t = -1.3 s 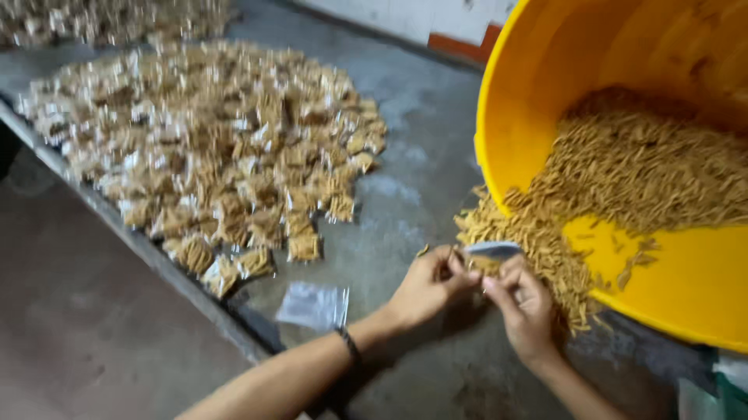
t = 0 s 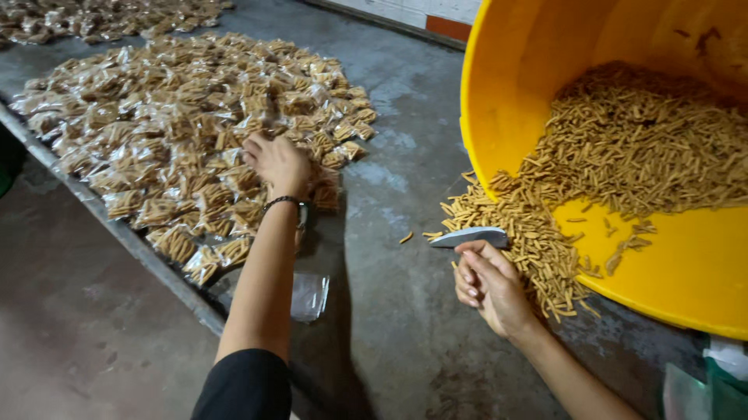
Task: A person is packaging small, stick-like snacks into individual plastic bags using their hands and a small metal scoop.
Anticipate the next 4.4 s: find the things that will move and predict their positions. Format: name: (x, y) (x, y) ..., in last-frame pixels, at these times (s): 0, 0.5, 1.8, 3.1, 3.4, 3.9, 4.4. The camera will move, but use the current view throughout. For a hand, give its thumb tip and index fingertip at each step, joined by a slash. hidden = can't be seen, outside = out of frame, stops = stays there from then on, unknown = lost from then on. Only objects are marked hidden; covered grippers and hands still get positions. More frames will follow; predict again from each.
small metal scoop: (472, 238) (476, 240) (488, 254) hidden hidden hidden hidden
empty clear plastic bag: (307, 296) (307, 296) (496, 215) (399, 229) (402, 233) (404, 236) (394, 235)
left hand: (292, 148)/(284, 153) (300, 296)/(303, 265) (479, 209)/(477, 208) (396, 223)/(406, 218) (396, 218)/(404, 222) (395, 223)/(403, 221) (399, 217)/(395, 230)
right hand: (468, 255)/(457, 248) (469, 259)/(461, 252) (496, 258)/(501, 250) (479, 226)/(486, 222) stops

